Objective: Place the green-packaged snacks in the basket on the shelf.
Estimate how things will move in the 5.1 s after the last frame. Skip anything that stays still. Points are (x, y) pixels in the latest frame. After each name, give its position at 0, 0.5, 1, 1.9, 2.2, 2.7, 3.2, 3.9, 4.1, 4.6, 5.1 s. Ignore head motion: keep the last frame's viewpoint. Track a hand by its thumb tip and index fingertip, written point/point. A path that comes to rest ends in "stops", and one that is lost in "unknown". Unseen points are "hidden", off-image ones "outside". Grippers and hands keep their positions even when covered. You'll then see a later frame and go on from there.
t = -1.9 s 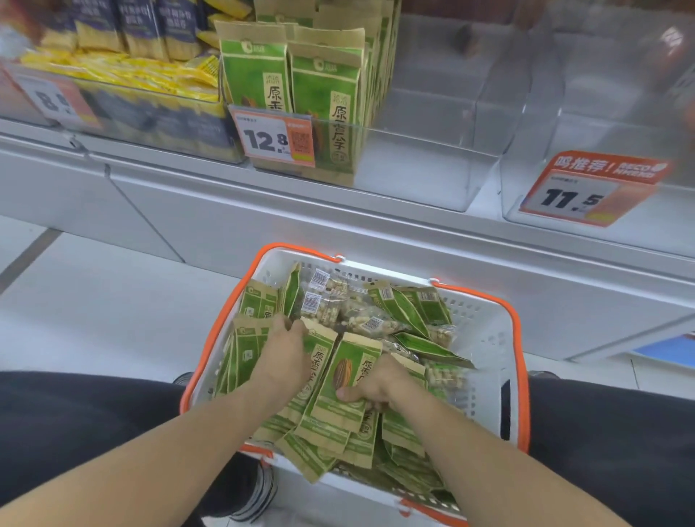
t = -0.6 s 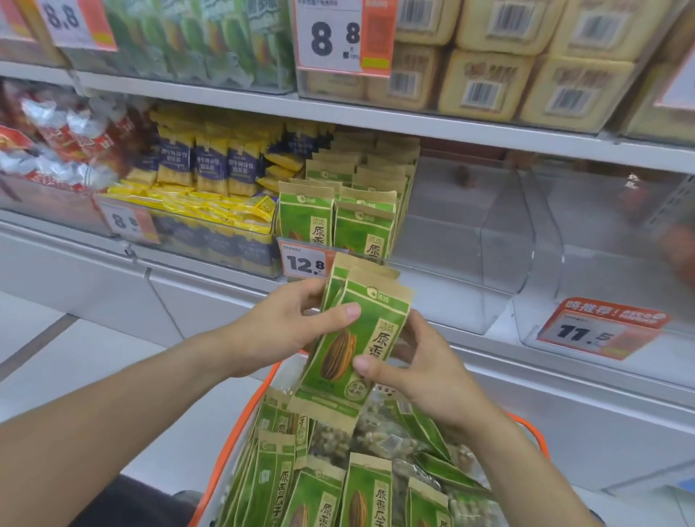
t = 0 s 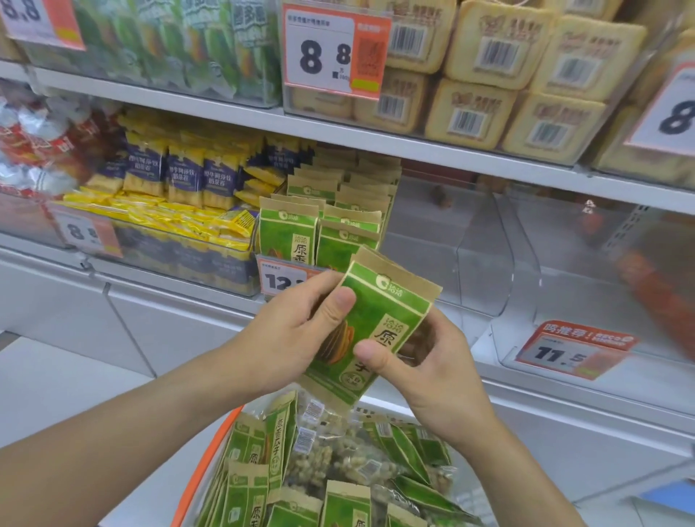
green sunflower seed packet: (367, 331) (378, 322) (444, 243) (417, 208) stops
green sunflower seed packet: hidden hidden hidden hidden hidden hidden hidden outside outside outside (300, 521)
left hand: (353, 288)/(371, 294) (352, 271)/(368, 270) (339, 306)/(353, 245) (343, 310)/(357, 251) (346, 308)/(357, 250) (345, 309)/(359, 253) (304, 296)/(315, 289) (249, 496)/(232, 478) (274, 524)/(263, 513) outside/(276, 526) (313, 497)/(283, 495)
right hand: (362, 357)/(374, 305) (362, 329)/(377, 283) (436, 239)/(457, 221) (409, 212)/(433, 205) (415, 212)/(430, 207) (418, 209)/(445, 212) (385, 297)/(385, 293) outside/(327, 497) outside/(309, 489) outside/(367, 494) outside/(380, 524)

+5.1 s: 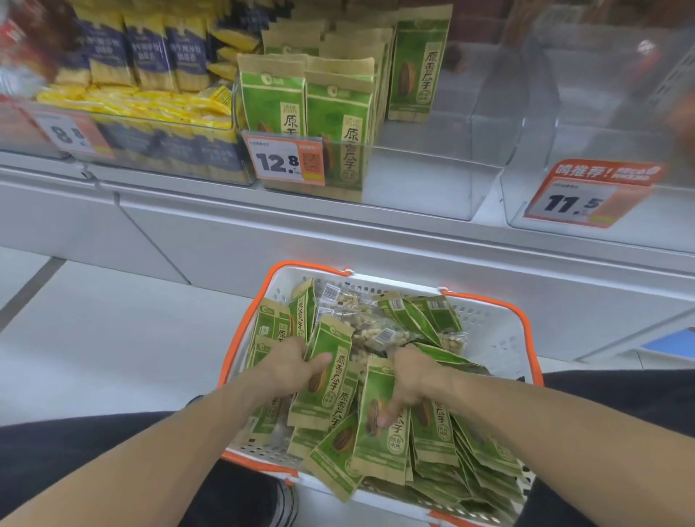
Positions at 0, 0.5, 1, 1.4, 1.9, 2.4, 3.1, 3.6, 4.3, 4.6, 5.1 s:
green sunflower seed packet: (383, 419) (417, 235) (395, 218) (396, 185) (412, 125) (437, 98) (421, 89) (422, 85) (421, 89) (420, 89) (413, 87)
green sunflower seed packet: (324, 373) (338, 226) (344, 189) (349, 156) hidden hidden hidden hidden hidden hidden hidden
left hand: (332, 354)/(308, 356) (347, 200)/(348, 210) (397, 181)/(402, 181) (391, 179)/(378, 146) (340, 116)/(358, 104) (339, 174)/(348, 110) (348, 179)/(352, 109) (350, 178)/(352, 108) (350, 179)/(352, 109) (349, 180)/(353, 109) (340, 174)/(346, 149)
right hand: (374, 422)/(394, 374) (426, 197)/(419, 176) (410, 156)/(428, 131) (401, 140)/(396, 124) (423, 76)/(401, 98) (431, 68)/(461, 44) (403, 89)/(449, 59) (407, 78)/(455, 46) (420, 67)/(458, 53) (421, 59)/(464, 47) (396, 116)/(405, 97)

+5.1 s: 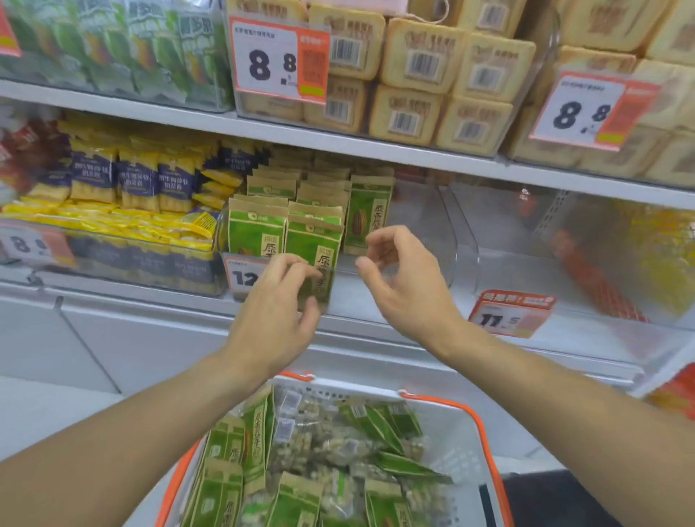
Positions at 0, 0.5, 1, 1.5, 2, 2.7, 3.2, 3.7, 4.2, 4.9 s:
green sunflower seed packet: hidden outside outside outside (371, 415) (373, 324) (363, 312) (403, 224) (370, 230) (368, 225)
green sunflower seed packet: (296, 503) (296, 503) outside outside (315, 394) (358, 277) (350, 249) (409, 192) hidden hidden
left hand: (313, 297)/(318, 276) outside/(249, 493) outside/(277, 513) (288, 502)/(280, 504) (294, 365)/(288, 374) (343, 297)/(343, 301) (347, 304)/(346, 296) (316, 283)/(320, 238) (313, 301)/(319, 245) (310, 315)/(319, 257)
right hand: (361, 257)/(368, 244) outside/(335, 485) outside/(382, 488) outside/(396, 508) (362, 406)/(366, 406) (387, 331)/(377, 319) (371, 324)/(362, 301) (397, 240)/(416, 208) (363, 238)/(387, 222) (368, 230)/(386, 221)

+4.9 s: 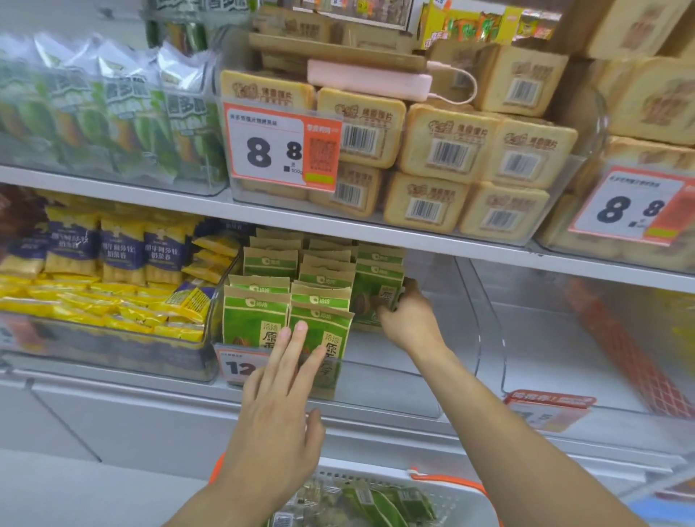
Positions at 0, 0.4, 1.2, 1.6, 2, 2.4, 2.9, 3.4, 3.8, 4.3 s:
green sunflower seed packet: hidden hidden outside outside outside outside outside outside outside (399, 473)
green sunflower seed packet: outside outside outside outside outside outside outside outside (360, 524) (411, 442)
left hand: (315, 417)/(325, 346) (317, 401)/(321, 362) outside outside outside outside outside outside outside/(364, 520) (376, 502)/(366, 466)
right hand: (376, 299)/(395, 286) (403, 330)/(411, 305) outside outside outside outside outside outside (374, 516)/(350, 507) (419, 490)/(388, 443)

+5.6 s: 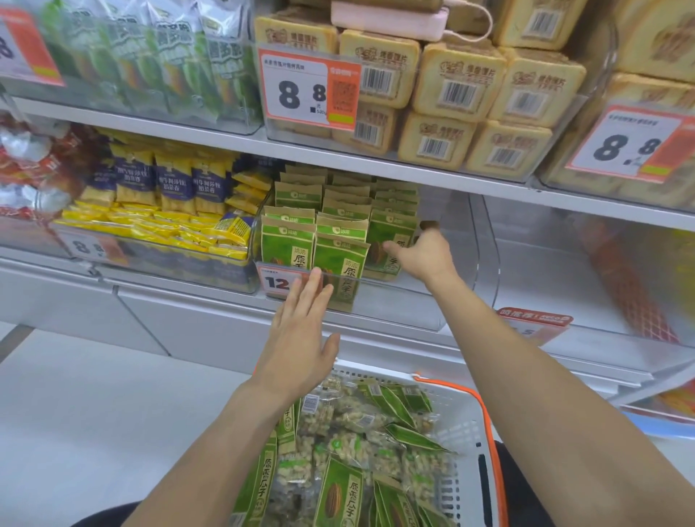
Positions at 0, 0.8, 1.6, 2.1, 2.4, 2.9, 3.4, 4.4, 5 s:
green sunflower seed packet: (339, 494) (339, 494) (368, 481) (360, 449) (365, 419) (372, 365) (447, 226) hidden hidden
green sunflower seed packet: hidden (393, 401) (398, 407) (399, 382) (383, 385) (384, 378) (430, 250) (389, 260) (389, 260)
green sunflower seed packet: (303, 407) (303, 407) (303, 407) (303, 407) (303, 407) (303, 407) (303, 407) (303, 407) (292, 396)
green sunflower seed packet: hidden hidden hidden hidden hidden (410, 421) (410, 421) (410, 421) (396, 410)
left hand: (336, 330)/(329, 280) (325, 453)/(323, 439) (361, 472)/(353, 467) (349, 441)/(349, 442) (348, 390)/(368, 398) (392, 385)/(370, 352) (327, 298)/(324, 258) (325, 328)/(329, 312) (308, 429)/(283, 418)
right hand: (385, 241)/(405, 243) (436, 459)/(425, 441) (412, 417)/(413, 396) (417, 375)/(415, 380) (409, 417)/(402, 419) (408, 388)/(437, 342) (422, 266)/(448, 224) (399, 289)/(400, 278) (402, 429)/(411, 407)

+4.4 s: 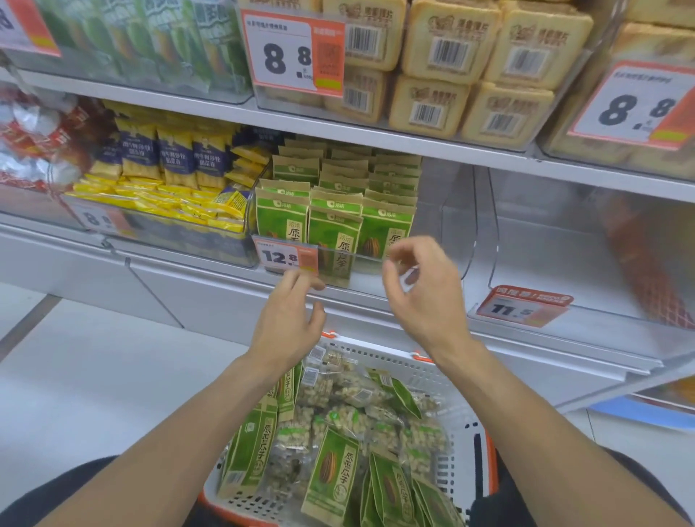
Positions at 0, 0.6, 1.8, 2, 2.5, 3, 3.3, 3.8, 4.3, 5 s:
green sunflower seed packet: (289, 391) (291, 368) (350, 355) (346, 356) (350, 334) (354, 319) (347, 314) (333, 318) (315, 324) (331, 354)
green sunflower seed packet: (396, 392) (393, 387) (376, 323) (373, 325) (379, 342) (381, 347) (407, 314) (417, 292) (368, 325) (380, 373)
left hand: (318, 302)/(322, 286) (305, 400)/(283, 388) (329, 342)/(336, 353) (335, 334)/(348, 346) (335, 301)/(340, 337) (345, 316)/(353, 343) (322, 318)/(321, 324) (308, 320)/(304, 324) (328, 309)/(337, 318) (354, 352)/(350, 342)
right hand: (388, 262)/(390, 252) (398, 405)/(409, 384) (392, 340)/(393, 322) (383, 353)/(387, 336) (368, 348)/(377, 342) (368, 339)/(384, 333) (406, 318)/(425, 310) (419, 306)/(429, 297) (386, 337)/(384, 344) (378, 358)/(385, 296)

